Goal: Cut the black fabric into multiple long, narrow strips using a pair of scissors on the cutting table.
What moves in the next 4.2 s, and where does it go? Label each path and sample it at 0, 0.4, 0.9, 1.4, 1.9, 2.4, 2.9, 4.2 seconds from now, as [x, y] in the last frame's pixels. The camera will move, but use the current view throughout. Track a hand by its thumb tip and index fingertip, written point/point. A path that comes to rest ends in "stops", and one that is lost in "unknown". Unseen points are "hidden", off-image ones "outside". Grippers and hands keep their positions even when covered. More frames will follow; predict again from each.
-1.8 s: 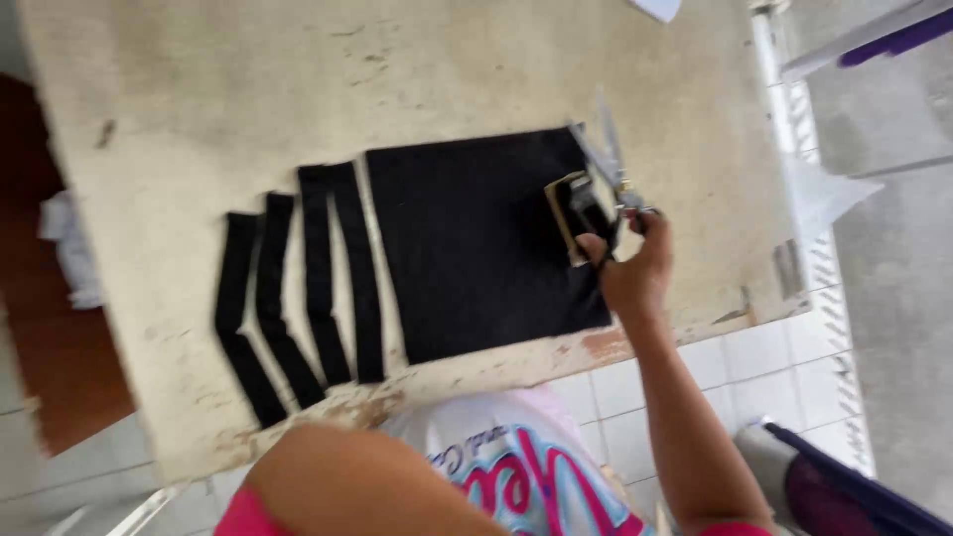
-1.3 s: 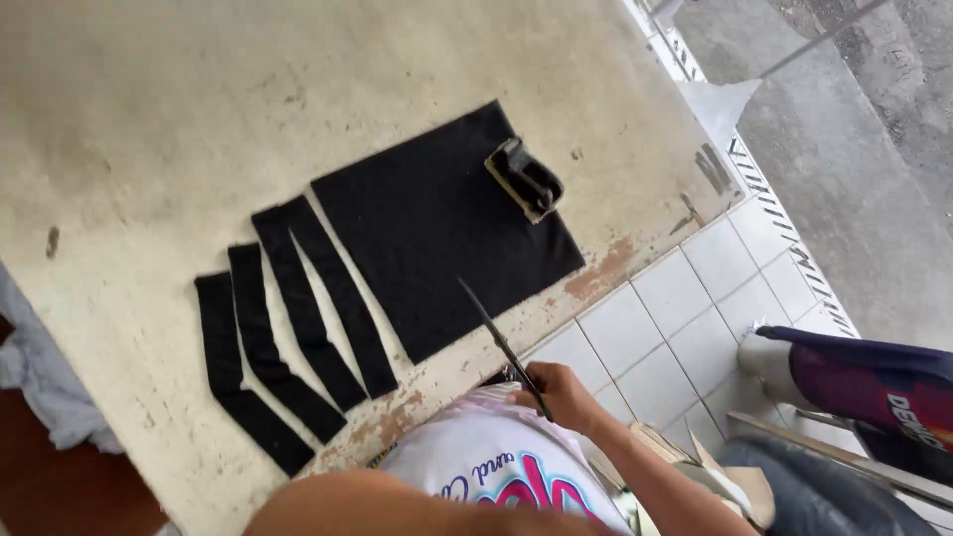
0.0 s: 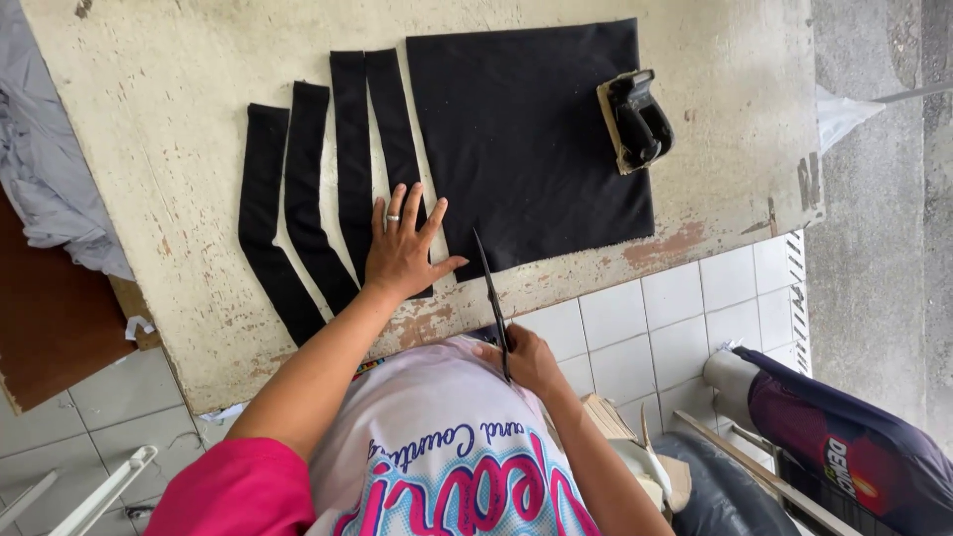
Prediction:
large black-handled scissors: [494, 304] [492, 288] [483, 254] [471, 206] [464, 157] [458, 130] [453, 95] [517, 293]
left hand: [464, 258]/[443, 196] [462, 259]/[442, 194] [462, 262]/[448, 202] [460, 262]/[448, 204] [463, 257]/[447, 203] [462, 255]/[446, 203] [461, 259]/[445, 205] [492, 249]/[474, 187]
right hand: [468, 346]/[502, 353] [472, 328]/[496, 340] [461, 292]/[487, 306] [451, 240]/[477, 263] [441, 200]/[467, 224] [440, 163]/[465, 191] [432, 122]/[460, 156] [503, 336]/[520, 350]

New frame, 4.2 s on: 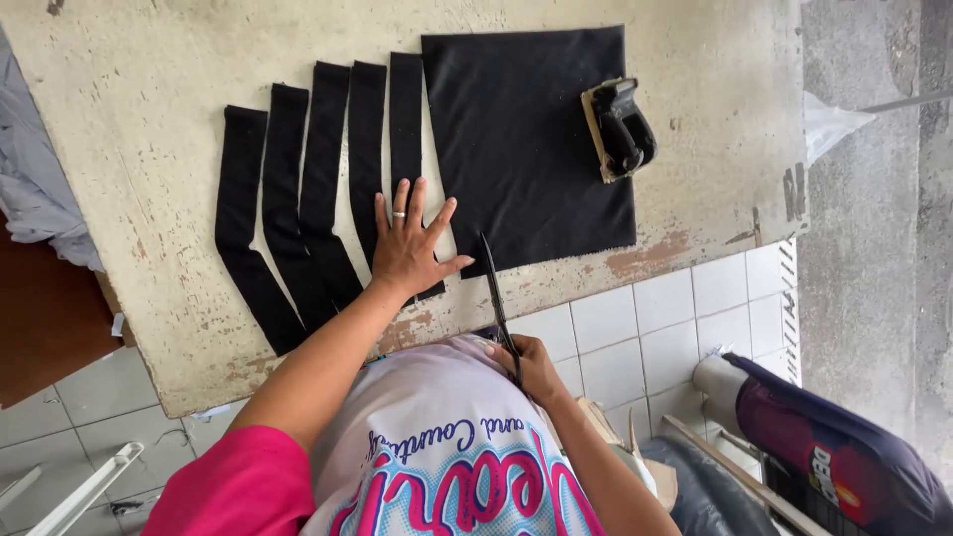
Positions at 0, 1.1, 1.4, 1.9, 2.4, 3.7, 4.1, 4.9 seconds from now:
large black-handled scissors: [497, 307] [483, 221] [483, 221] [479, 181] [472, 140] [552, 333] [523, 298] [524, 274]
black fabric strip: [407, 170] [407, 170] [407, 170] [407, 170] [407, 170] [395, 176] [392, 188] [392, 188]
left hand: [472, 262]/[454, 201] [468, 266]/[457, 207] [469, 265]/[457, 207] [469, 264]/[456, 207] [469, 264]/[455, 208] [482, 254]/[460, 200] [497, 255]/[480, 194] [494, 259]/[478, 190]
right hand: [481, 349]/[498, 363] [458, 261]/[483, 280] [465, 253]/[489, 275] [459, 212]/[482, 237] [454, 170]/[475, 202] [555, 374]/[570, 384] [508, 341]/[520, 350] [502, 307]/[522, 320]

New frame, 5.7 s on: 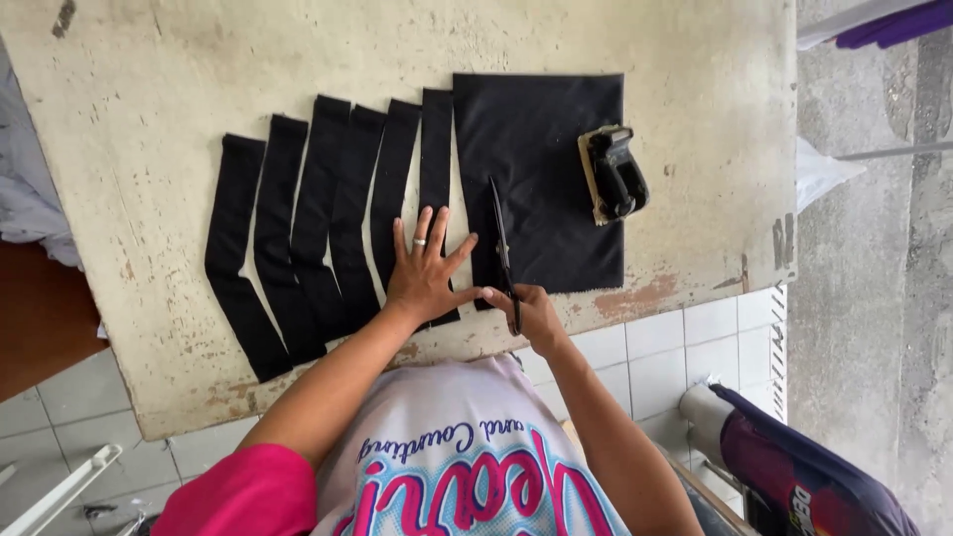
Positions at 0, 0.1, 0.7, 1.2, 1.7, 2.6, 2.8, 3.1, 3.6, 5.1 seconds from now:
large black-handled scissors: [505, 255] [505, 249] [502, 202] [497, 178] [496, 145] [492, 142] [518, 169] [548, 344] [534, 330] [532, 259]
black fabric strip: [435, 201] [435, 201] [435, 201] [435, 201] [435, 201] [435, 201] [427, 210] [421, 206] stops
black fabric strip: hidden hidden hidden hidden [477, 194] [476, 204] [465, 204] [450, 201] stops
left hand: [486, 294]/[476, 236] [484, 293]/[476, 235] [484, 292]/[476, 234] [482, 291]/[474, 236] [481, 294]/[472, 238] [479, 304]/[471, 244] [465, 303]/[454, 246] [476, 288]/[458, 237] [514, 287]/[504, 229] [512, 292]/[506, 232]
right hand: [481, 290]/[506, 311] [480, 279]/[503, 302] [483, 237]/[500, 263] [479, 209]/[499, 237] [480, 165]/[493, 203] [469, 162]/[493, 194] [500, 211]/[518, 237] [549, 382]/[554, 392] [523, 366]/[532, 382] [507, 289]/[528, 311]

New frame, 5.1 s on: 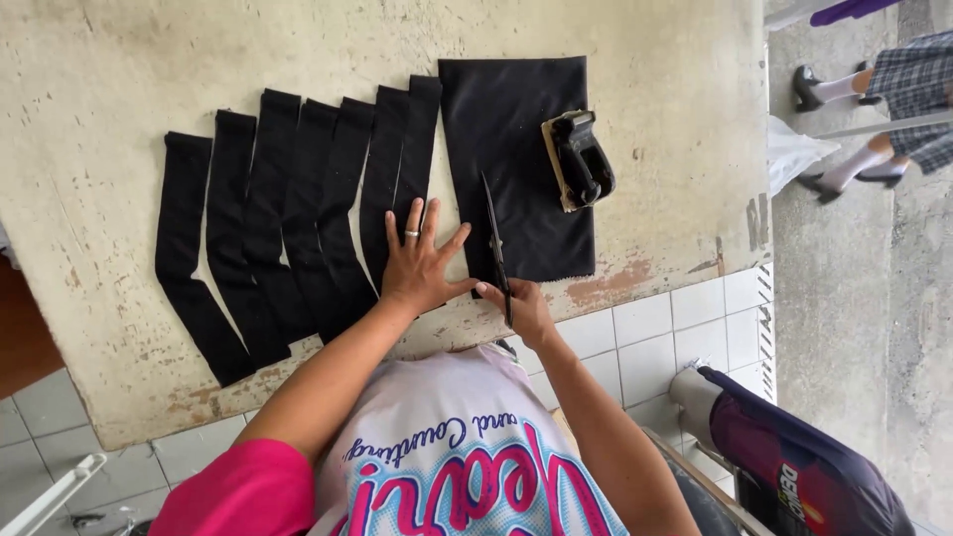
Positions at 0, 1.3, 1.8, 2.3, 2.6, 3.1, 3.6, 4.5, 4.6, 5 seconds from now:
large black-handled scissors: [497, 249] [489, 158] [487, 129] [484, 133] [482, 118] [554, 338] [535, 315] [534, 290] [530, 281] [528, 258]
black fabric strip: hidden hidden hidden [471, 186] [470, 198] [444, 196] [447, 187] stops
left hand: [480, 283]/[470, 221] [480, 284]/[469, 226] [478, 287]/[468, 229] [478, 290]/[468, 231] [475, 293]/[465, 233] [481, 273]/[456, 224] [513, 277]/[501, 220] [506, 282]/[497, 217] [506, 282]/[498, 218] [506, 284]/[499, 226]
right hand: [473, 281]/[496, 301] [469, 191]/[487, 221] [464, 157]/[484, 192] [459, 166]/[488, 191] [459, 134]/[485, 168] [562, 372]/[577, 379] [523, 353]/[534, 365] [517, 326]/[531, 341] [513, 319]/[529, 335] [500, 298]/[523, 315]

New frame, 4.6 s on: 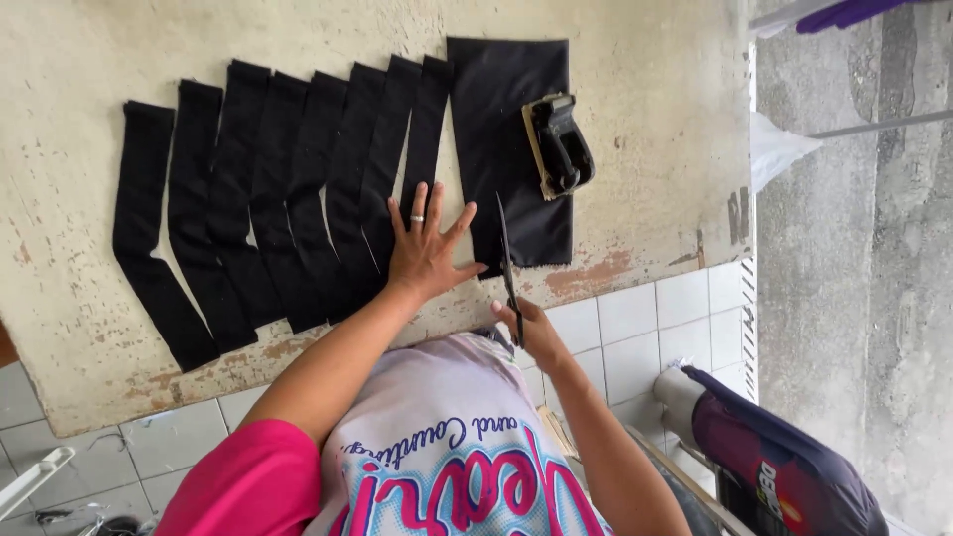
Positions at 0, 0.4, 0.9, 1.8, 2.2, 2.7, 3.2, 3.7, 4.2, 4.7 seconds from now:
large black-handled scissors: [508, 268] [505, 243] [504, 208] [497, 150] [495, 148] [495, 121] [490, 103] [489, 80] [589, 109] [593, 95]
black hole punch weight: [558, 144] [558, 144] [558, 144] [558, 144] [558, 144] [558, 144] [558, 144] [558, 144] [558, 143] [573, 125]
black fabric strip: [420, 170] [420, 170] [420, 170] [420, 170] [420, 170] [420, 170] [420, 170] [420, 170] [414, 175] [393, 174]
black fabric strip: hidden hidden hidden hidden hidden hidden hidden [480, 169] [469, 177] [431, 179]
left hand: [483, 269]/[475, 202] [483, 270]/[476, 210] [485, 268]/[477, 209] [485, 265]/[477, 209] [485, 265]/[476, 210] [483, 270]/[475, 213] [482, 272]/[474, 214] [482, 277]/[473, 220] [510, 214]/[492, 167] [517, 167]/[521, 68]
right hand: [489, 306]/[505, 323] [474, 283]/[499, 301] [478, 250]/[504, 270] [479, 188]/[498, 215] [472, 176]/[495, 202] [475, 146]/[492, 180] [468, 137]/[495, 164] [472, 90]/[488, 140] [561, 173]/[597, 143] [576, 147]/[607, 124]

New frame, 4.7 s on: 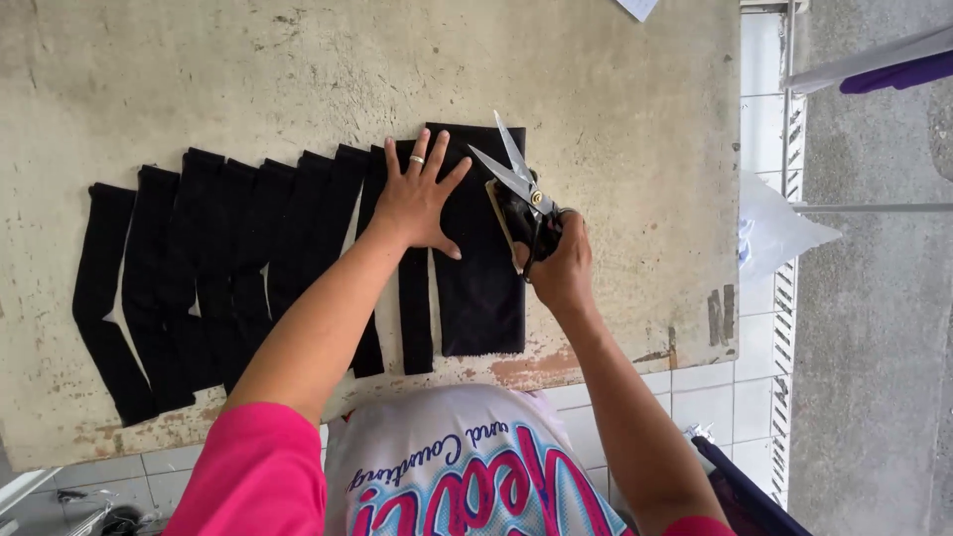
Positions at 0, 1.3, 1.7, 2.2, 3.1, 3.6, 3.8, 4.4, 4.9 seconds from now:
large black-handled scissors: [536, 199] [477, 389] [476, 377] [474, 341] [464, 289] [463, 254] [461, 257] [464, 226] [460, 206]
left hand: [456, 263]/[467, 167] [451, 349]/[442, 288] [450, 351]/[442, 288] [448, 350]/[444, 289] [447, 350]/[443, 296] stops
right hand: [516, 250]/[550, 228] [455, 431]/[472, 440] [447, 421]/[472, 431] [444, 389]/[468, 403] [439, 328]/[460, 351] [436, 293]/[459, 316] [435, 294]/[460, 317] [441, 253]/[460, 282] [433, 236]/[461, 262]

